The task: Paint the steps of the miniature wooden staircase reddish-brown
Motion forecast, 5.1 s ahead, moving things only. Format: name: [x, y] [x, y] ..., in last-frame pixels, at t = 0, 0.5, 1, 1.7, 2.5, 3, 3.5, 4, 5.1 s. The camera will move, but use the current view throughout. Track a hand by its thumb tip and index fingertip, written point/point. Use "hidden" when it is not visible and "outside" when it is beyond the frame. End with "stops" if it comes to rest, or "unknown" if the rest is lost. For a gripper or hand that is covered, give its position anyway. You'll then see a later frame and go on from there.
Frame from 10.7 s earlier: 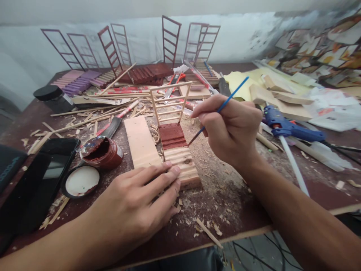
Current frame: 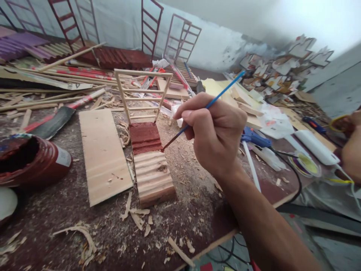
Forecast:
thin blue paintbrush: [206, 108] [204, 110] [201, 113] [196, 115] [210, 105] [208, 108] [206, 108] [202, 111] [198, 122]
right hand: [187, 106]/[179, 125] [182, 109]/[174, 127] [184, 111]/[173, 126] [176, 113]/[165, 126] [194, 103]/[183, 117] [194, 105]/[182, 118] [192, 106]/[182, 121] [190, 107]/[179, 124] [179, 120]/[165, 133]

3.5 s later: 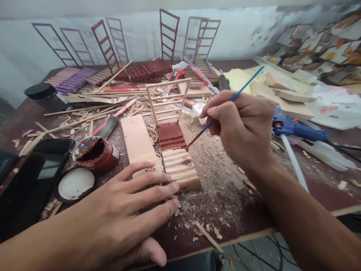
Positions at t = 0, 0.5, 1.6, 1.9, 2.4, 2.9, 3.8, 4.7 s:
thin blue paintbrush: [226, 106] [222, 109] [217, 119] [219, 115] [225, 113] [210, 120] [223, 113] [218, 121]
right hand: [213, 105]/[203, 120] [211, 107]/[201, 123] [200, 120]/[188, 131] [205, 115]/[193, 129] [208, 114]/[198, 129] [194, 122]/[185, 133] [209, 114]/[198, 129] [201, 124]/[191, 138]

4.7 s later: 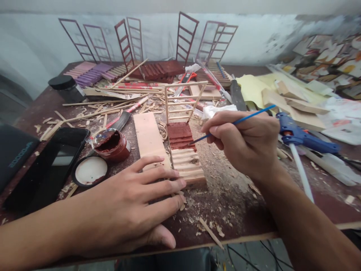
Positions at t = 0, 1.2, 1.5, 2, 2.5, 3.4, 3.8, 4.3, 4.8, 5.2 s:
thin blue paintbrush: [232, 124] [228, 130] [228, 134] [229, 137] [231, 136] [228, 136] [231, 136] [214, 116] [116, 117] [205, 74]
left hand: [180, 246]/[186, 202] [178, 246]/[186, 202] [179, 246]/[187, 202] [177, 247]/[186, 203] [177, 244]/[187, 202] [175, 245]/[187, 204] [176, 243]/[188, 203] [179, 249]/[185, 206] [178, 257]/[179, 208] [179, 258]/[179, 209]
right hand: [214, 126]/[204, 138] [209, 130]/[199, 142] [207, 135]/[195, 143] [205, 139]/[196, 147] [209, 135]/[199, 144] [208, 135]/[198, 147] [209, 135]/[199, 146] [196, 115]/[190, 112] [105, 127]/[109, 134] [189, 72]/[176, 67]

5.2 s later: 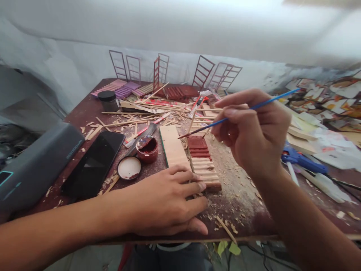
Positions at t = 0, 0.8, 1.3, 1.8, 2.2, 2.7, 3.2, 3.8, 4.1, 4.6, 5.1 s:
thin blue paintbrush: [237, 114] [241, 137] [235, 141] [236, 141] [234, 139] [236, 137] [235, 139] [234, 139] [236, 141] [242, 136] [239, 133]
right hand: [225, 110]/[220, 108] [226, 134]/[220, 141] [221, 140]/[214, 145] [221, 141]/[213, 144] [220, 139]/[212, 142] [224, 137]/[216, 142] [222, 138]/[215, 143] [220, 139]/[213, 142] [220, 140]/[213, 143] [231, 136]/[221, 142] [229, 133]/[222, 140]

